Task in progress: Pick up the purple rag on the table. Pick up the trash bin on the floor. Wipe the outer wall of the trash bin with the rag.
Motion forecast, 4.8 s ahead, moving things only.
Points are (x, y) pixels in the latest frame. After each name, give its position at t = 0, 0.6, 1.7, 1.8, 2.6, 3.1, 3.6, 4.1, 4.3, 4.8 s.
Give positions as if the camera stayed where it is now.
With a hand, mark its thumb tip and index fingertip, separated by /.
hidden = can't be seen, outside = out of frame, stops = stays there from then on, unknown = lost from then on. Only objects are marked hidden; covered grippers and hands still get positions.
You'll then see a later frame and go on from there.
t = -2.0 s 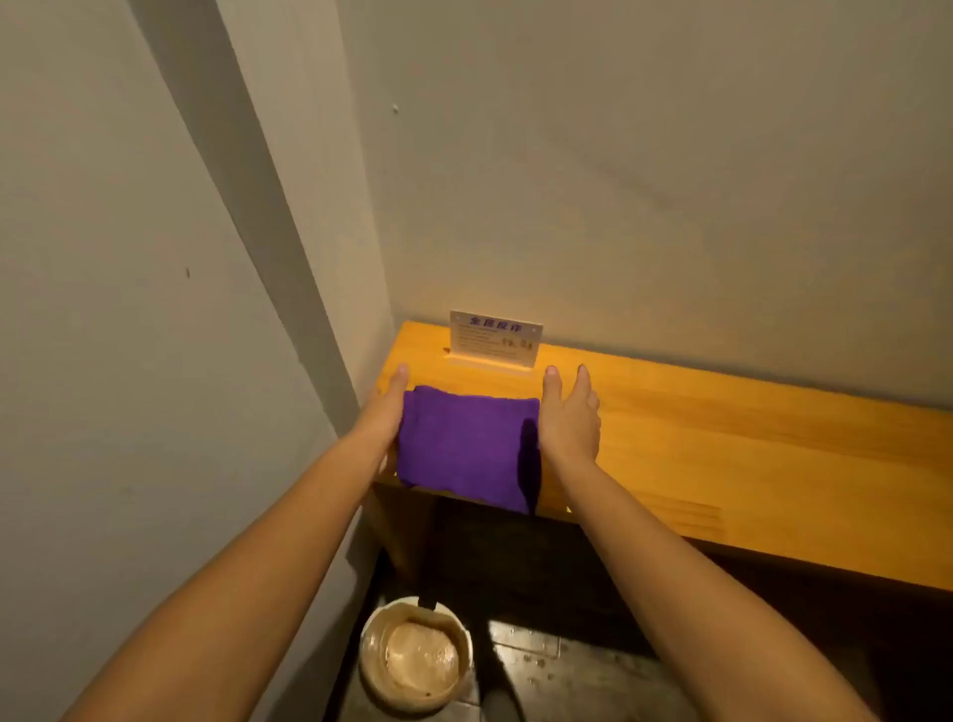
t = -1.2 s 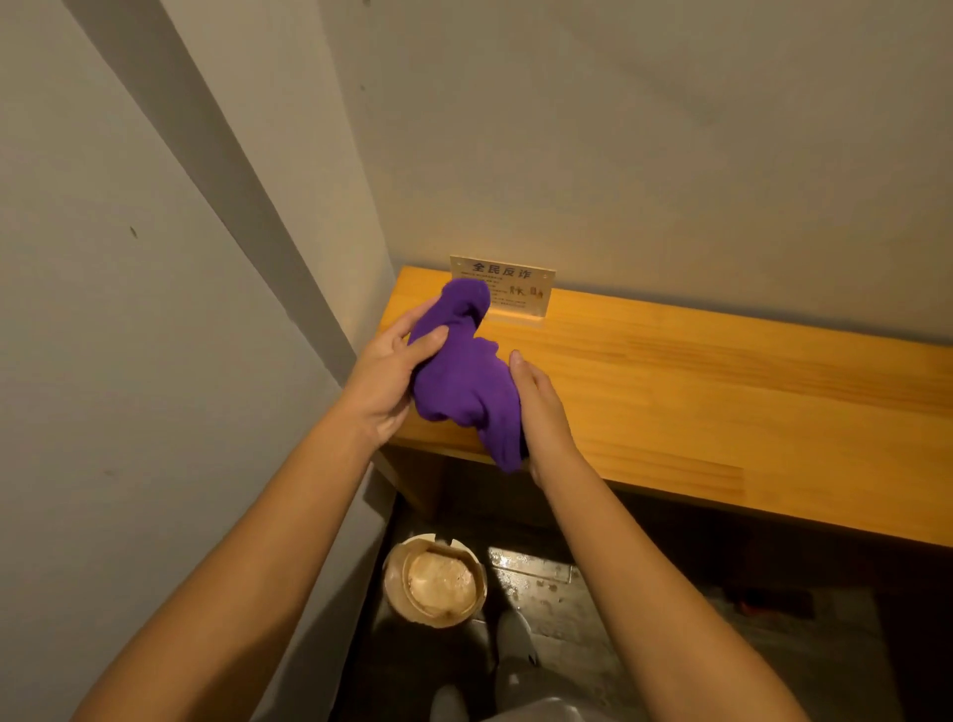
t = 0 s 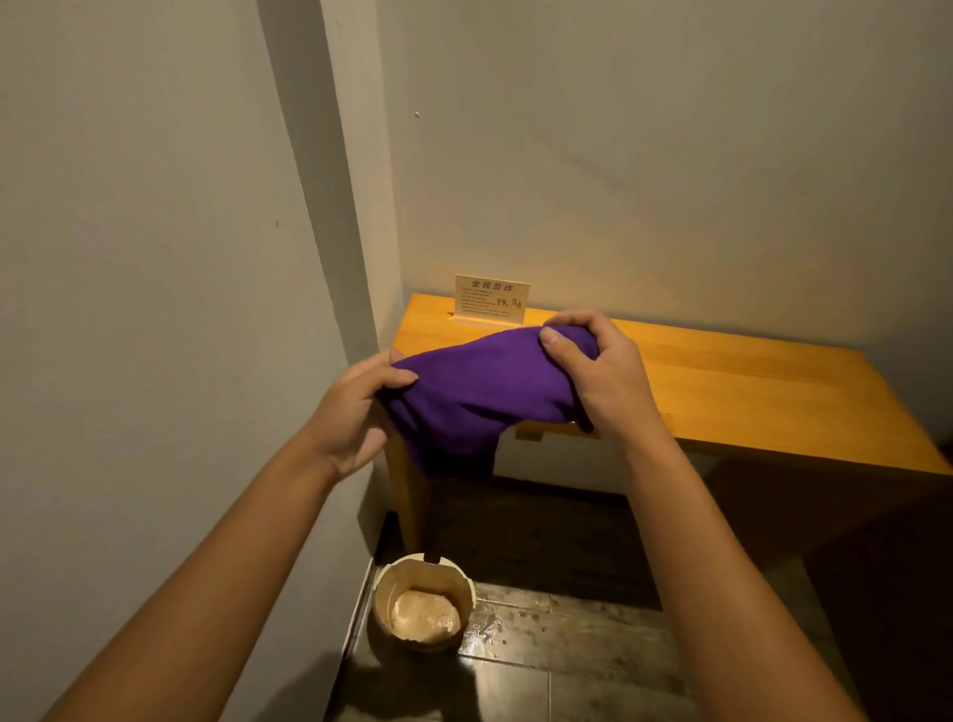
purple rag: (479, 390) (585, 484) (511, 518) (526, 555) (531, 600) (519, 607) (500, 595) (458, 596) (455, 593) (475, 605)
beige trash bin: (424, 601) (424, 601) (424, 601) (424, 601) (424, 601) (426, 601) (456, 636) (455, 619) (441, 616) (434, 618)
left hand: (417, 380)/(407, 380) (570, 483)/(568, 472) (513, 520)/(526, 509) (531, 524)/(545, 522) (463, 631)/(445, 599) (444, 640)/(446, 633) (448, 616)/(449, 614) (445, 597)/(446, 601) (427, 596)/(427, 598) (414, 597)/(414, 599)
right hand: (542, 331)/(547, 324) (614, 464)/(595, 461) (516, 497)/(533, 464) (528, 507)/(535, 484) (545, 576)/(539, 578) (533, 587)/(526, 586) (512, 565)/(509, 552) (450, 592)/(448, 571) (447, 589)/(446, 572) (477, 581)/(476, 574)

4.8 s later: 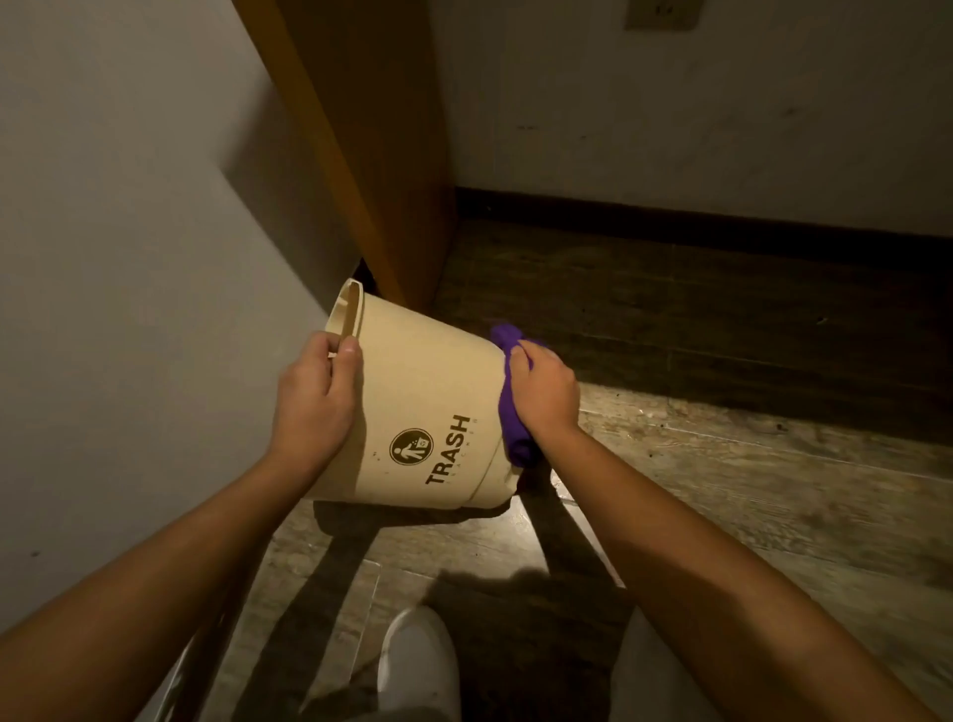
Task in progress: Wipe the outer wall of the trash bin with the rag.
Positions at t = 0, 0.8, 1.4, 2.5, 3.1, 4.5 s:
purple rag: (515, 395) (438, 319) (530, 392) (446, 351) (545, 459) (519, 375)
beige trash bin: (417, 406) (433, 378) (420, 372) (446, 428) (437, 433) (423, 429)
left hand: (350, 345)/(357, 354) (406, 311)/(433, 307) (406, 324)/(405, 307) (400, 348)/(409, 372) (398, 365)/(400, 377) (384, 393)/(397, 384)
right hand: (521, 348)/(521, 342) (422, 324)/(426, 287) (546, 362)/(554, 354) (426, 363)/(437, 324) (568, 431)/(572, 434) (537, 335)/(544, 327)

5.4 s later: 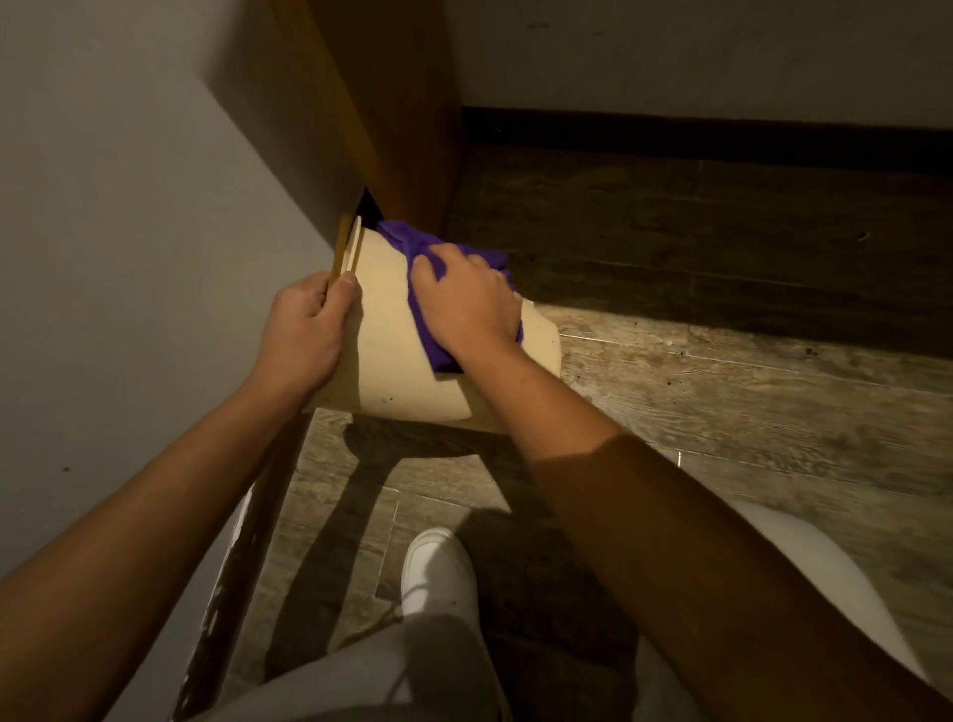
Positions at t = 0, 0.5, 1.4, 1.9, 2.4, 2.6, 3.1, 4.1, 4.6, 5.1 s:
purple rag: (441, 290) (525, 342) (617, 368) (589, 331) (496, 282) (470, 290) (447, 244) (560, 356) (565, 365) (598, 320)
beige trash bin: (420, 339) (432, 348) (450, 343) (446, 334) (432, 339) (431, 333) (460, 329) (447, 337) (453, 329) (447, 310)
left hand: (350, 273)/(366, 305) (345, 302)/(359, 330) (418, 242)/(409, 262) (395, 250)/(405, 248) (380, 284)/(407, 293) (395, 267)/(420, 286) (401, 234)/(441, 246) (375, 266)/(399, 294) (396, 235)/(405, 276) (405, 240)/(418, 241)
right hand: (428, 257)/(435, 255) (535, 308)/(540, 309) (628, 298)/(621, 303) (606, 270)/(599, 267) (493, 223)/(490, 197) (464, 233)/(469, 202) (424, 251)/(431, 208) (572, 316)/(586, 317) (567, 341)/(588, 341) (620, 263)/(621, 265)

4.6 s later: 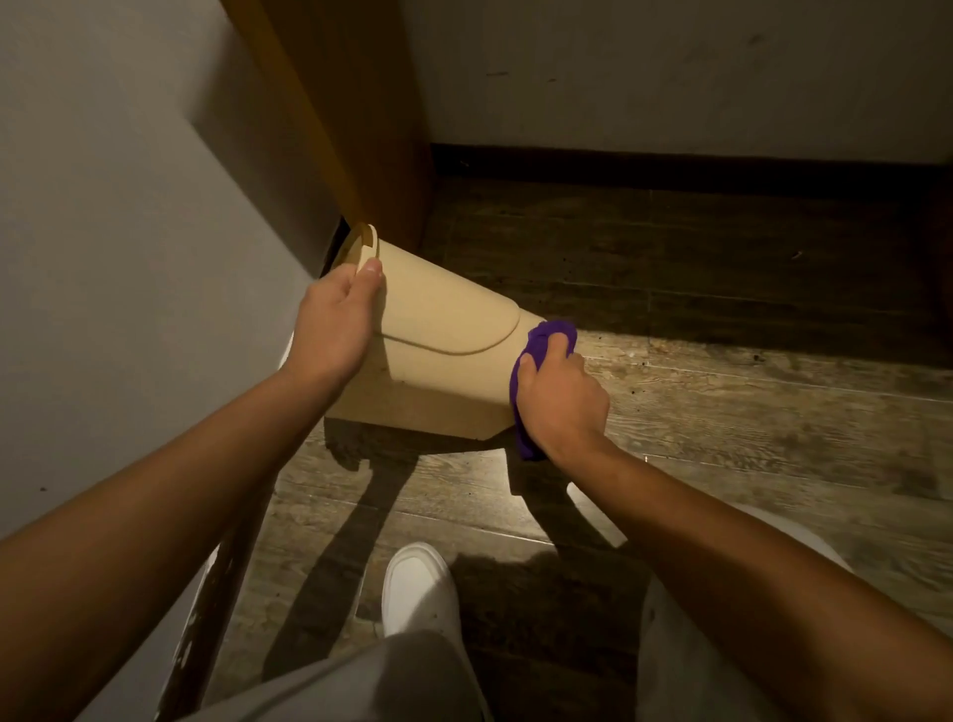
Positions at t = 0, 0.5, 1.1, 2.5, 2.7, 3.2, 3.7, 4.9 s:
purple rag: (532, 375) (558, 331) (411, 272) (549, 294) (534, 295) (521, 328) (398, 287) (545, 331)
beige trash bin: (424, 342) (419, 325) (433, 337) (414, 344) (412, 353) (423, 360) (436, 382) (403, 350)
left hand: (369, 257)/(379, 295) (378, 262)/(391, 263) (358, 271)/(392, 267) (348, 312)/(369, 334) (351, 296)/(367, 327) (380, 338)/(395, 356) (383, 296)/(398, 344) (349, 272)/(356, 270)
right hand: (532, 353)/(552, 352) (573, 279)/(575, 282) (377, 290)/(391, 253) (579, 243)/(573, 242) (559, 244)/(551, 241) (541, 274)/(535, 274) (406, 268)/(406, 250) (568, 296)/(574, 288)

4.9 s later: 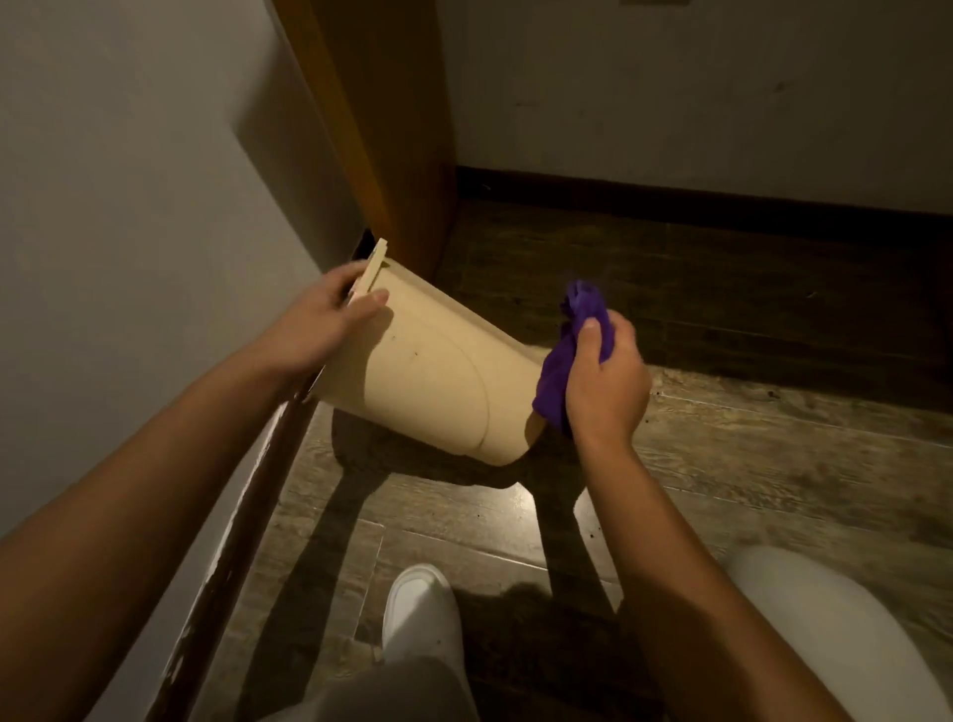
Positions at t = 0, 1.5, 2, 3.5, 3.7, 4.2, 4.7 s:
purple rag: (569, 354) (541, 383) (553, 358) (499, 514) (559, 425) (540, 393) (494, 514)
beige trash bin: (429, 365) (444, 359) (440, 370) (432, 351) (415, 357) (411, 340) (422, 332)
left hand: (383, 284)/(388, 283) (398, 275)/(423, 295) (371, 297)/(389, 300) (359, 241)/(367, 294) (388, 252)/(372, 246) (397, 253)/(381, 228) (382, 246)/(375, 266)
right hand: (595, 321)/(599, 313) (556, 359)/(564, 361) (563, 326)/(571, 328) (501, 465)/(509, 457) (562, 368)/(566, 362) (546, 338)/(555, 323) (483, 466)/(481, 450)

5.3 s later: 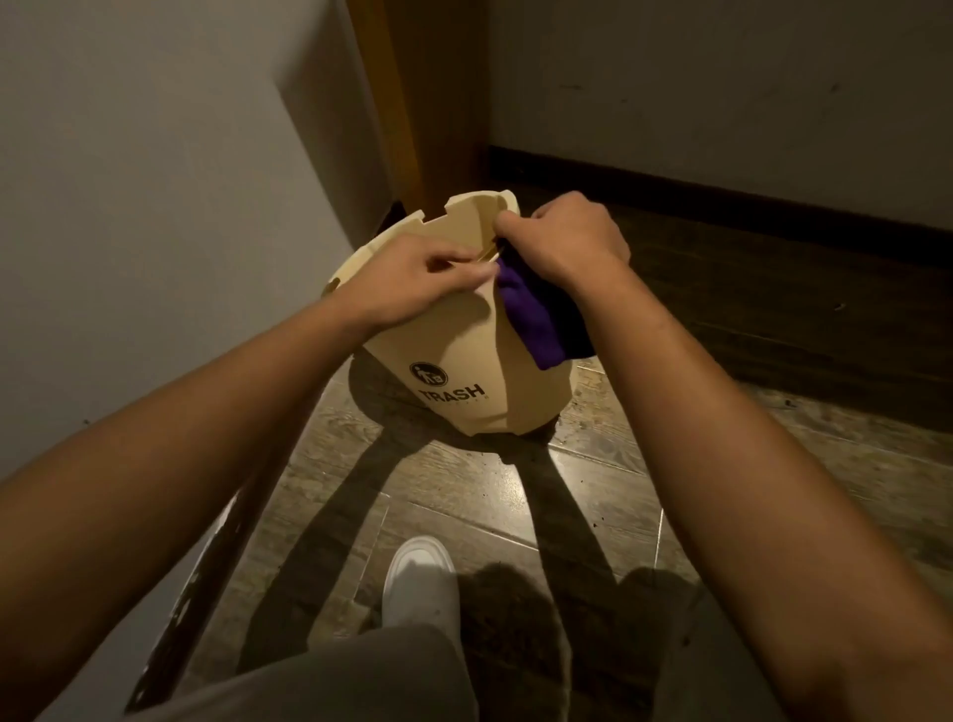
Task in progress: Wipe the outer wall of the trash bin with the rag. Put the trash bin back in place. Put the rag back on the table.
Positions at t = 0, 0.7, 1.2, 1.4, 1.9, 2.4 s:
purple rag: (538, 308) (547, 375) (594, 302) (598, 65) hidden hidden
beige trash bin: (454, 320) (413, 306) (413, 299) (423, 292) stops
left hand: (488, 258)/(487, 272) (308, 294)/(325, 327) (335, 172)/(342, 229) outside/(513, 20) unknown
right hand: (497, 211)/(521, 247) (502, 296)/(515, 328) (571, 198)/(568, 241) outside unknown

